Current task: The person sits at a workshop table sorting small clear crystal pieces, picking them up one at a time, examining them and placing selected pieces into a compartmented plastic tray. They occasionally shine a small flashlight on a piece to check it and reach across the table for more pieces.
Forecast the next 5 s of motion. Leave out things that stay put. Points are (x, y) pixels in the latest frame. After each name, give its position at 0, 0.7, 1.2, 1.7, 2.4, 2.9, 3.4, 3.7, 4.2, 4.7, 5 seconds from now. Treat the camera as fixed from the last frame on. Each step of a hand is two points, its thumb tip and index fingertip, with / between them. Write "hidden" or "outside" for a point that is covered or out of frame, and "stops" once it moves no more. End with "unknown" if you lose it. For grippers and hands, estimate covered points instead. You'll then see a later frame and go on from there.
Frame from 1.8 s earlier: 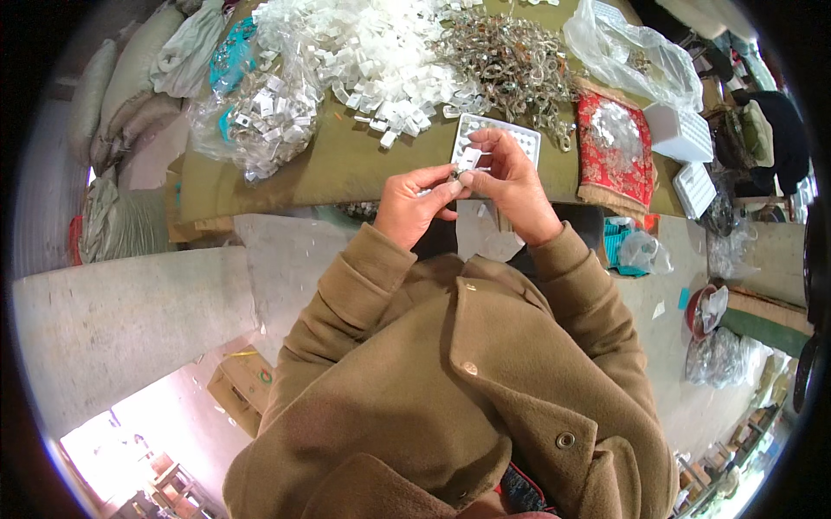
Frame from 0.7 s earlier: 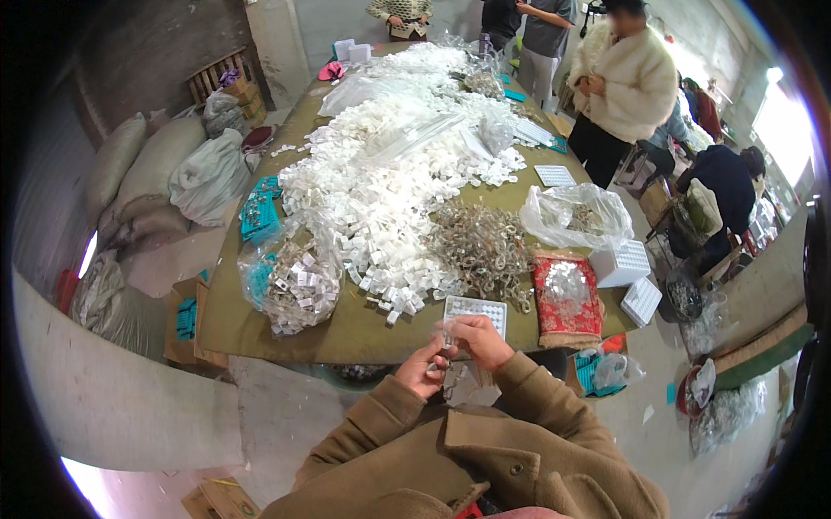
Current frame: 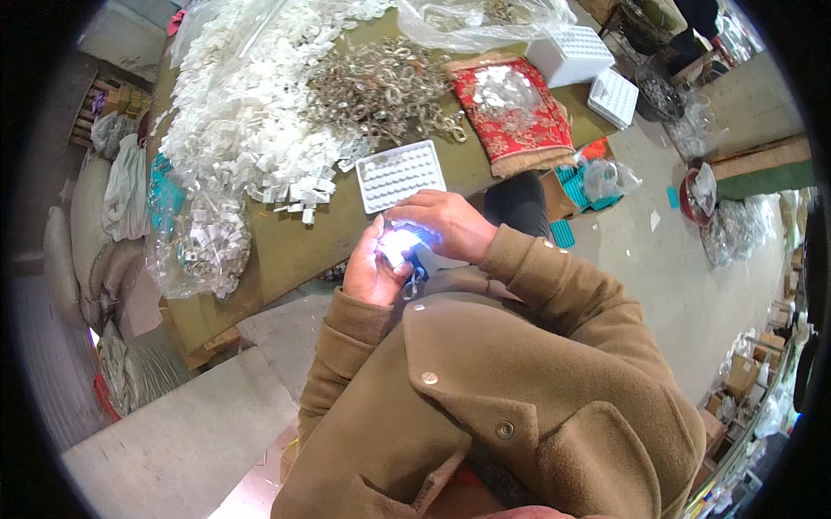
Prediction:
coiled LED wire light with white battery case: (396, 254) (444, 223) (449, 229) (447, 233) (428, 209) (432, 215) (449, 196) (455, 186) (438, 192) (421, 207) (421, 211)
left hand: (376, 220)/(393, 221) (446, 206)/(459, 209) (455, 210)/(466, 212) (448, 211)/(463, 216) (414, 185)/(436, 180) (417, 188)/(441, 186) (440, 164)/(462, 166) (442, 157)/(459, 158) (432, 165)/(442, 170) (410, 177)/(424, 182) (415, 189)/(423, 196)
right hand: (411, 235)/(396, 219) (521, 143)/(522, 139) (511, 129)/(513, 128) (520, 131)/(521, 128) (471, 138)/(464, 135) (497, 135)/(492, 132) (495, 127)/(487, 128) (479, 138)/(472, 139) (458, 163)/(457, 156) (440, 177)/(437, 172) (437, 189)/(426, 183)

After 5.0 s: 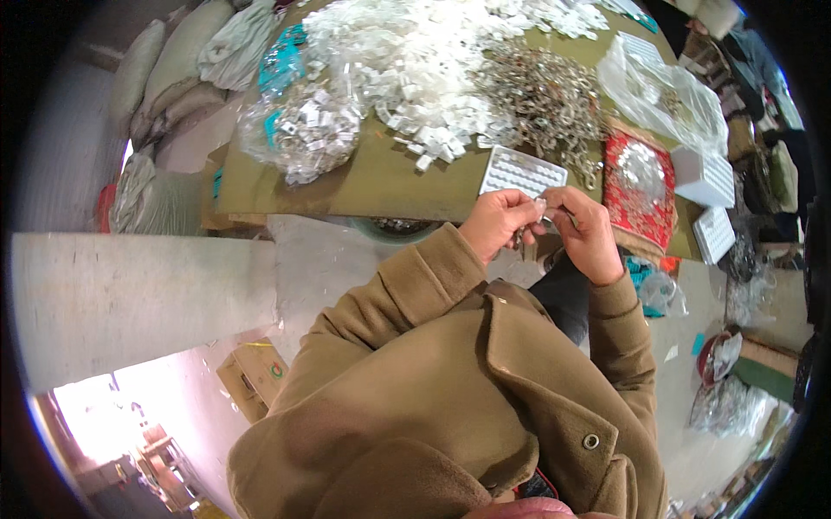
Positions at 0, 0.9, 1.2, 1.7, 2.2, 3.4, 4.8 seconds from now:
left hand: (539, 203)/(540, 212) (384, 137)/(402, 129) (503, 217)/(514, 222) (532, 266)/(536, 274) (512, 211)/(520, 203) (567, 175)/(568, 164) (598, 167)/(603, 160)
right hand: (556, 215)/(552, 203) (598, 170)/(601, 168) (596, 170)/(597, 166) (604, 173)/(603, 169) (601, 164)/(599, 156) (624, 164)/(619, 158) (626, 180)/(631, 161)

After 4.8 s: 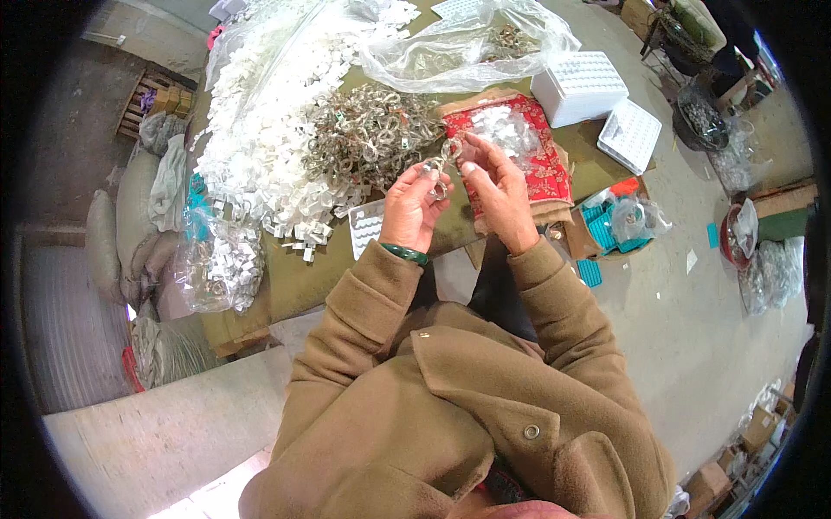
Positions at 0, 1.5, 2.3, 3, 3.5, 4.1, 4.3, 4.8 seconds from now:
coiled LED wire light: (435, 179) (374, 222) (378, 256) (356, 293) (361, 280) (352, 279) (357, 280) (353, 272)
coiled LED wire light: (453, 149) (448, 178) stops
clear plastic bag with a few wire lights: (467, 49) (489, 10) (421, 67) stops
left hand: (432, 174)/(438, 161) (375, 214)/(387, 206) (382, 243)/(390, 245) (351, 291)/(355, 290) (358, 281)/(357, 279) (353, 284)/(353, 285) (357, 288)/(357, 285) (351, 282)/(349, 282)
right hand: (470, 165)/(468, 141) outside/(462, 0) (378, 250)/(368, 234) (354, 283)/(348, 274) (355, 262)/(354, 247) (355, 276)/(356, 272) (357, 279)/(358, 277) (357, 263)/(356, 261)

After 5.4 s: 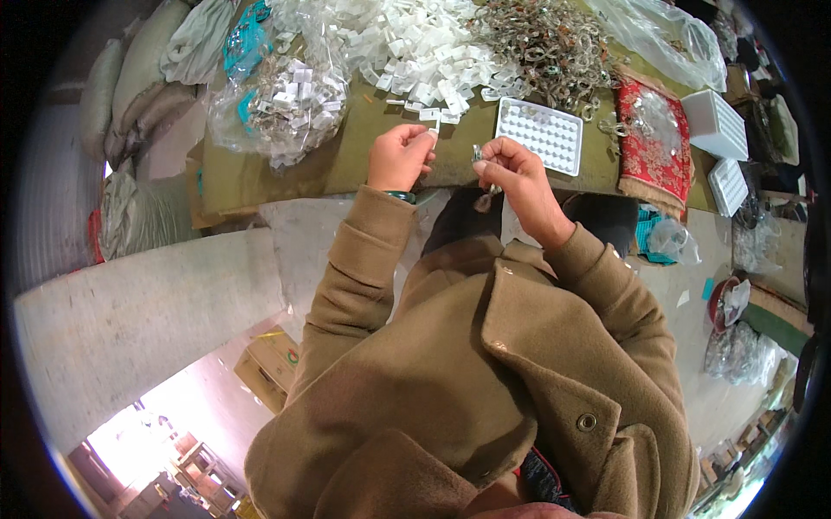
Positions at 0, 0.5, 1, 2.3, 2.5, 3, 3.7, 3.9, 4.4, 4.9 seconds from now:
coiled LED wire light: (483, 178) (478, 162) (480, 171) (475, 156) (476, 157) (476, 167) (485, 155) (492, 172) (501, 183) (508, 175)
small white hinged battery case: (430, 121) (452, 130) (472, 132) (464, 125) (475, 130) (463, 148) (464, 143) (468, 137) (481, 149) (480, 141)
left hand: (433, 133)/(429, 137) (445, 146)/(450, 136) (465, 156)/(463, 129) (455, 148)/(456, 125) (462, 151)/(465, 130) (456, 153)/(467, 152) (449, 141)/(459, 138) (454, 142)/(468, 139) (482, 162)/(487, 156) (482, 157)/(491, 149)
right hand: (481, 164)/(484, 164) (480, 145)/(478, 146) (486, 159)/(482, 161) (479, 154)/(476, 144) (477, 154)/(478, 151) (491, 164)/(490, 151) (490, 158)/(498, 150) (515, 151)/(518, 145) (538, 115)/(537, 109) (532, 117)/(529, 107)

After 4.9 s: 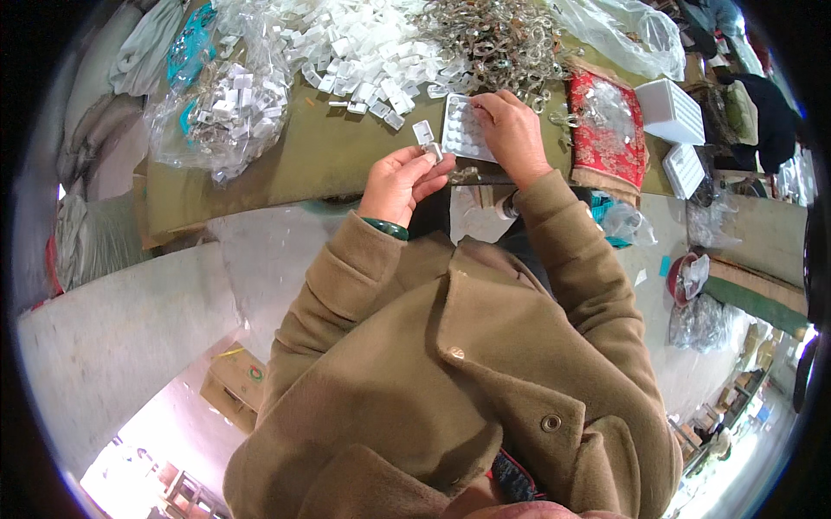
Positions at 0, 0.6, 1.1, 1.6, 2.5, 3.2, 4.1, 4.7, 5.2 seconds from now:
coiled LED wire light: (457, 173) (443, 159) (431, 156) (437, 184) (434, 160) (444, 162) (482, 174) (519, 220) (511, 223)
small white hinged battery case: (427, 140) (437, 140) (426, 134) (423, 136) (431, 136) (449, 137) (484, 163) (533, 184) (528, 184)
left hand: (429, 156)/(438, 147) (435, 163)/(442, 148) (425, 151)/(432, 142) (419, 144)/(429, 150) (428, 156)/(434, 146) (431, 160)/(445, 155) (466, 150)/(481, 169) (531, 176)/(539, 186) (526, 177)/(532, 188)
right hand: (481, 112)/(477, 102) (451, 158)/(454, 151) (444, 152)/(439, 147) (458, 109)/(451, 103) (449, 153)/(441, 146) (448, 143)/(453, 152) (486, 179)/(486, 149) (604, 162)/(606, 156) (592, 157)/(595, 157)

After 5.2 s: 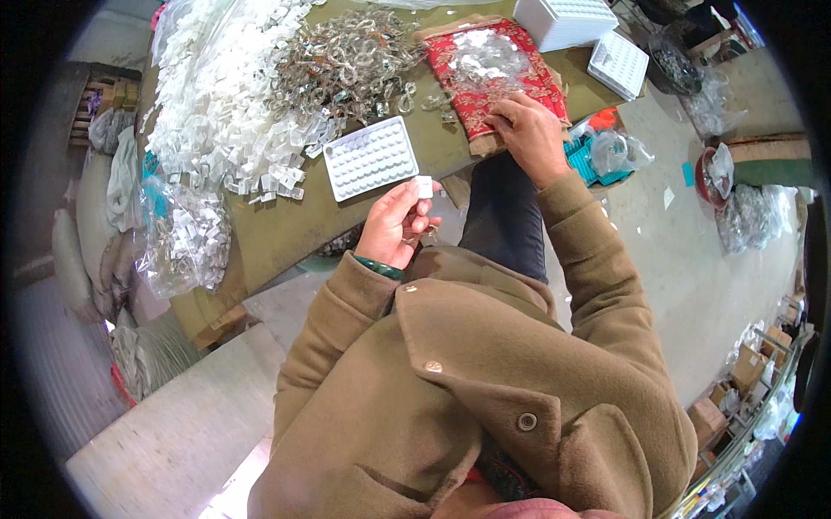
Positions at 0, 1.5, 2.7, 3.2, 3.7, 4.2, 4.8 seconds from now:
coiled LED wire light: (423, 232) (418, 237) (394, 229) (401, 217) (419, 207) (394, 215) (383, 252)
small white hinged battery case: (423, 187) (422, 191) (386, 189) (398, 192) (402, 192) hidden hidden
coiled LED wire light: (438, 100) (438, 100) (438, 100) (438, 100) (438, 100) (434, 110) (387, 191)
left hand: (415, 183)/(434, 187) (409, 187)/(433, 189) (367, 184)/(387, 188) (388, 187)/(399, 196) (407, 187)/(418, 186) (370, 175)/(380, 152) (370, 200)/(375, 196)
right hand: (492, 117)/(498, 114) (521, 78)/(516, 79) (404, 184)/(402, 179) (413, 189)/(409, 182) (463, 74)/(453, 68) (454, 111)/(435, 100) (374, 188)/(376, 179)

